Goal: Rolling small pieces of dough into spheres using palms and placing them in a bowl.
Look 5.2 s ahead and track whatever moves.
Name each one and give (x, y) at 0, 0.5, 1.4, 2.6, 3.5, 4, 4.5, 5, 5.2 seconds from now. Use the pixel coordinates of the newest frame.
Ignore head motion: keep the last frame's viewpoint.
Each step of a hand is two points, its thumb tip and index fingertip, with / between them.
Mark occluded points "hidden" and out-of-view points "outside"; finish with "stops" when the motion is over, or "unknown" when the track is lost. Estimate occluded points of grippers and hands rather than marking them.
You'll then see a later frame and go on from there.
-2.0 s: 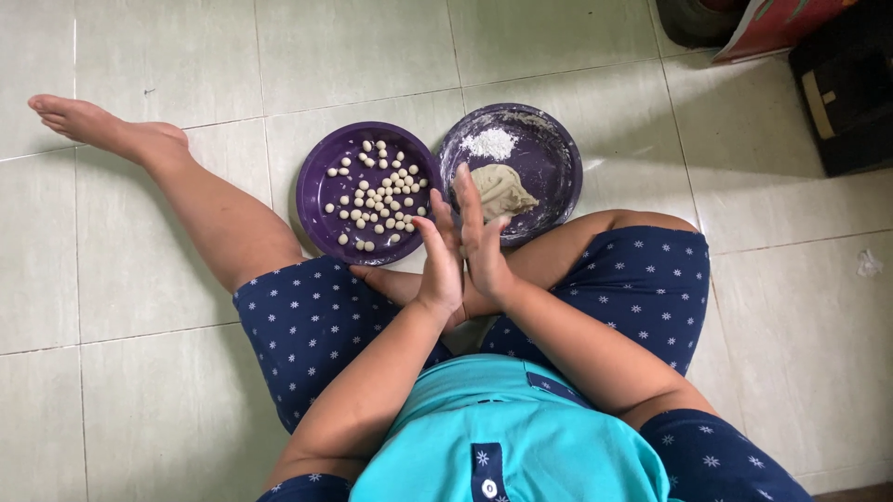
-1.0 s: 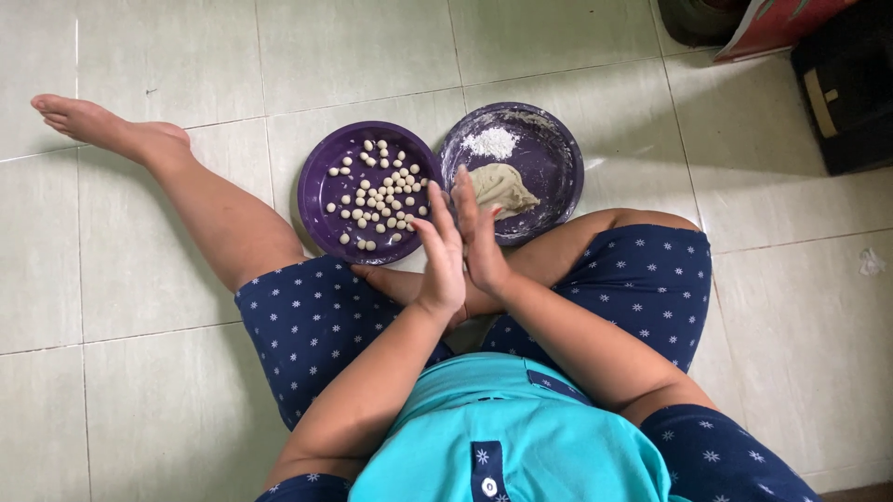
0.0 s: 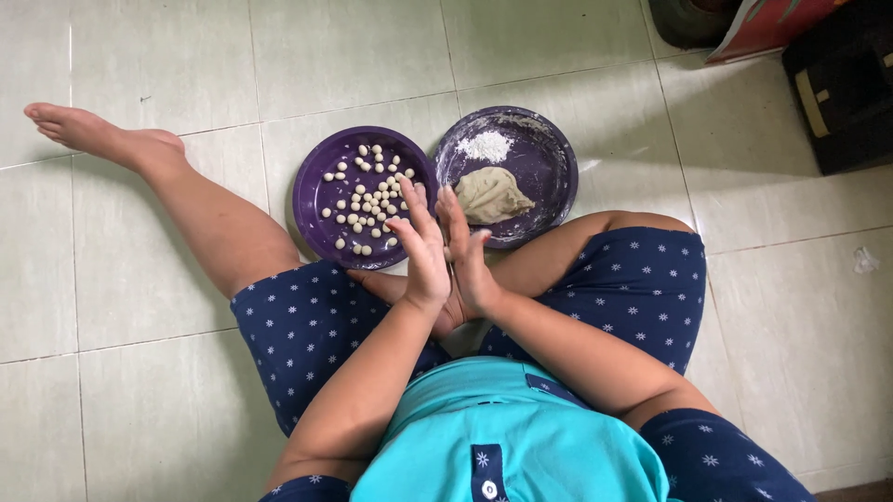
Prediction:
small dough piece: (448, 254) (436, 245) (417, 232) hidden hidden hidden hidden hidden hidden
small dough piece: hidden hidden hidden (464, 240) (479, 208) (461, 206) (447, 210) (431, 215) hidden
left hand: (402, 226)/(431, 221) (407, 218)/(435, 218) (412, 224)/(419, 220) (463, 240)/(458, 239) (470, 213)/(467, 208) (474, 206)/(470, 201) (452, 192)/(455, 171) (384, 181)/(434, 158) (410, 191)/(445, 171)
right hand: (490, 226)/(453, 185) (446, 267)/(413, 209) (501, 207)/(503, 195) (464, 252)/(463, 235) (486, 210)/(482, 203) (501, 178)/(500, 171) (489, 192)/(481, 170) (454, 188)/(438, 176) (477, 177)/(446, 148)

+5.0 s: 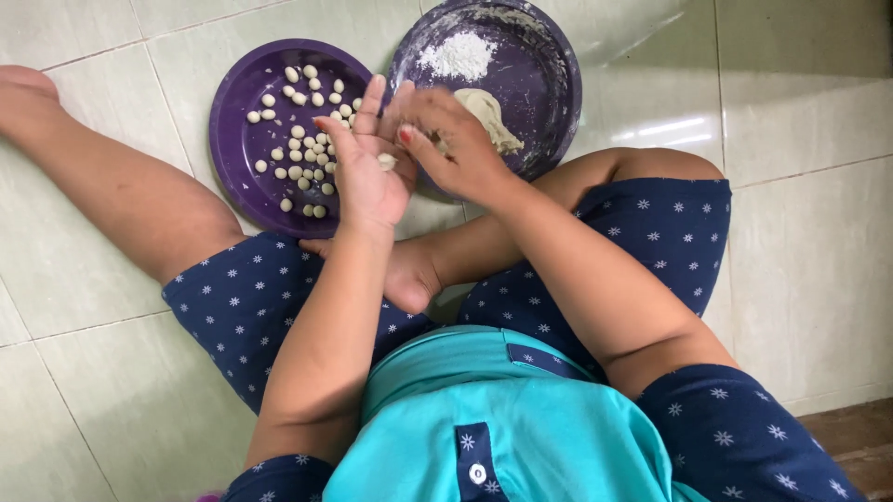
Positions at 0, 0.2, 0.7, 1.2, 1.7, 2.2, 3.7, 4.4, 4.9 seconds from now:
small dough piece: (386, 162) hidden hidden hidden hidden hidden (409, 212) (410, 185) hidden
left hand: (316, 120)/(383, 78) (352, 139)/(399, 95) (370, 160)/(395, 102) (358, 168)/(387, 107) (328, 170)/(366, 107) (335, 195)/(362, 141) (352, 174)/(379, 132) (355, 153)/(395, 148) (354, 136)/(353, 125)
right hand: (412, 136)/(389, 117) (442, 129)/(396, 75) (482, 116)/(436, 54) (455, 126)/(419, 68) (424, 148)/(408, 101) (433, 173)/(411, 94) (438, 175)/(408, 112) (419, 163)/(397, 117) (465, 143)/(467, 126)

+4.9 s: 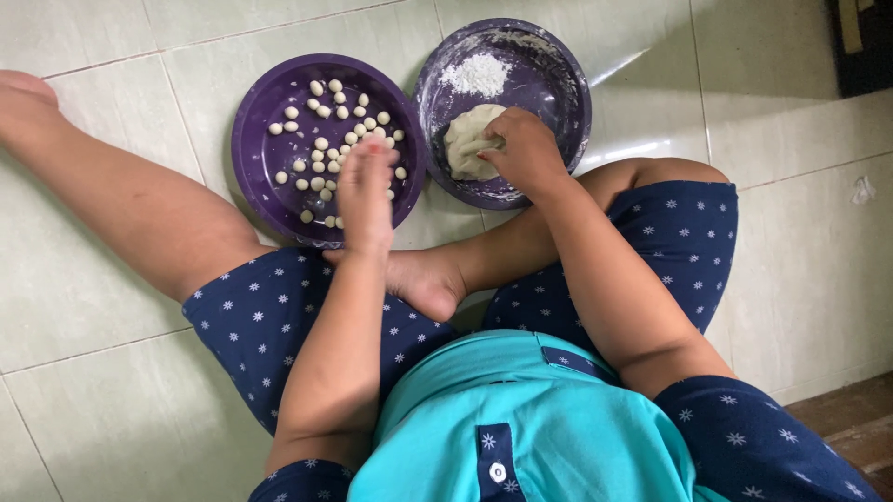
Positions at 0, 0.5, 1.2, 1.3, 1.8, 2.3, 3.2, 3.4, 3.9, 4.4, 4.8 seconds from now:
small dough piece: (481, 145) (464, 170) (409, 158) (417, 155) (445, 174) (412, 196) (444, 223) hidden hidden hidden hidden
left hand: (381, 147)/(376, 136) (449, 182)/(445, 171) (393, 158)/(403, 150) (401, 164)/(407, 150) (431, 175)/(434, 168) (381, 157)/(415, 133) (377, 189)/(404, 154) (396, 194)/(421, 157) (411, 201)/(419, 152) (422, 216)/(417, 152) (407, 208)/(403, 149)
right hand: (482, 157)/(484, 140) (462, 185)/(459, 160) (490, 150)/(493, 122) (492, 158)/(479, 139) (450, 178)/(449, 165) (437, 182)/(418, 155) (467, 198)/(437, 144) (469, 157)/(446, 112) (497, 159)/(467, 114) (510, 155)/(466, 109) (485, 172)/(448, 137)

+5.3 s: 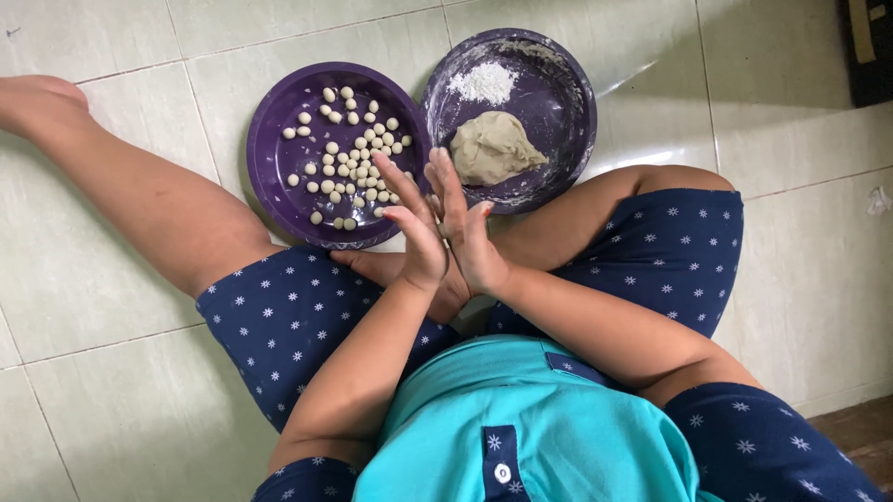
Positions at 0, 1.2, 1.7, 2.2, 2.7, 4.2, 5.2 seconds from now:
small dough piece: hidden (439, 240) (403, 190) hidden hidden hidden hidden
small dough piece: hidden hidden hidden (489, 145) (461, 181) (444, 182) hidden
left hand: (402, 194)/(392, 160) (332, 244)/(396, 157) (373, 170)/(403, 164) (417, 170)/(421, 160) (452, 191)/(445, 174) (429, 177)/(438, 182) (385, 194)/(424, 156)
right hand: (484, 191)/(449, 145) (447, 194)/(424, 147) (470, 159)/(474, 123) (486, 159)/(488, 138) (464, 191)/(462, 173) (446, 191)/(443, 177) (456, 189)/(431, 151)

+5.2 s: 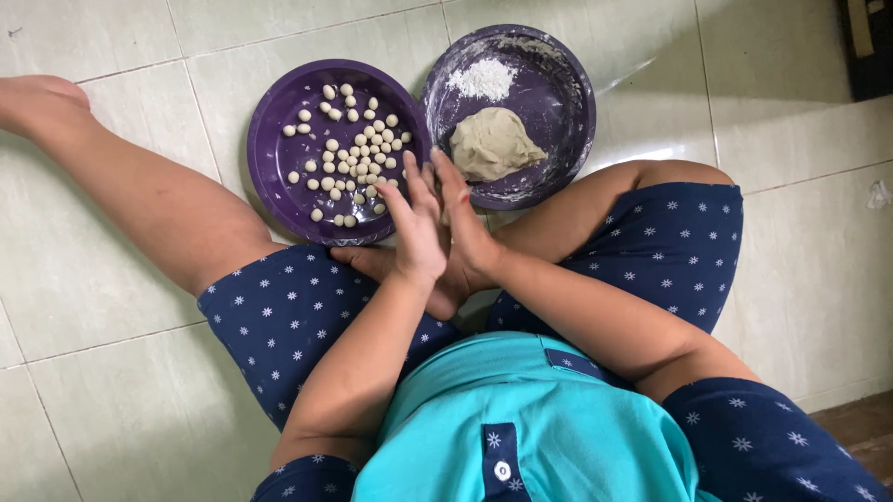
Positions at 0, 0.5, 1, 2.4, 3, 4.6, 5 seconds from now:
small dough piece: hidden hidden hidden (447, 238) (443, 236) hidden (412, 199)
left hand: (387, 193)/(426, 155) (407, 202)/(415, 158) (388, 213)/(406, 164) (388, 206)/(407, 159) (378, 205)/(397, 154) (341, 222)/(398, 172) (376, 178)/(408, 174)
right hand: (459, 188)/(433, 151) (476, 179)/(445, 152) (486, 204)/(454, 150) (504, 165)/(462, 114) (471, 219)/(430, 158) (448, 227)/(414, 172) (461, 180)/(468, 150)

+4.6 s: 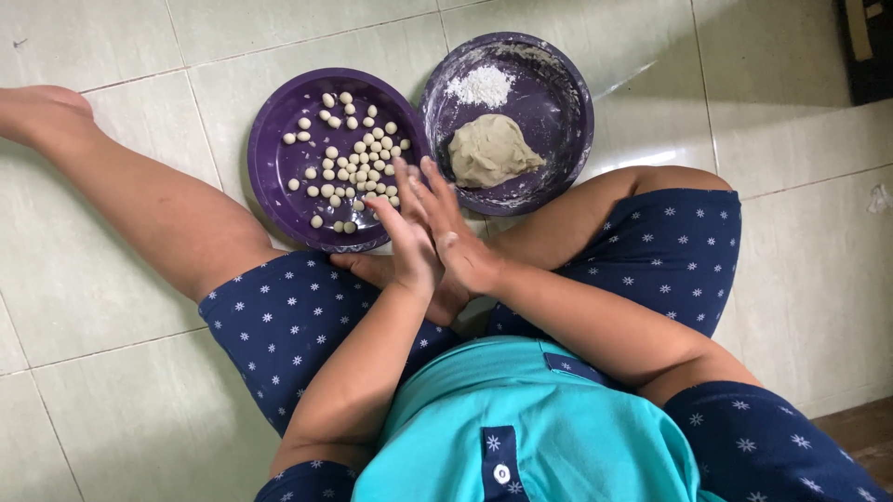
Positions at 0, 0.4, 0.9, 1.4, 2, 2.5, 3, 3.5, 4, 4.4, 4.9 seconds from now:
small dough piece: hidden hidden (456, 204) (460, 257) (435, 258) (412, 228) (438, 240) (420, 258) (469, 287) hidden hidden
left hand: (343, 229)/(399, 179) (377, 185)/(409, 181) (413, 236)/(412, 223) (453, 262)/(450, 253) (434, 253)/(431, 249) (410, 232)/(407, 222) (431, 244)/(435, 227) (369, 216)/(430, 192) (387, 264)/(424, 193) (373, 260)/(386, 191) (405, 286)/(420, 212)
right hand: (446, 233)/(412, 179) (461, 186)/(469, 156) (467, 218)/(470, 200) (464, 269)/(457, 255) (470, 245)/(468, 230) (489, 176)/(480, 148) (448, 249)/(444, 236) (445, 256)/(431, 240) (508, 283)/(451, 198) (512, 313)/(457, 228) (541, 273)/(488, 176)

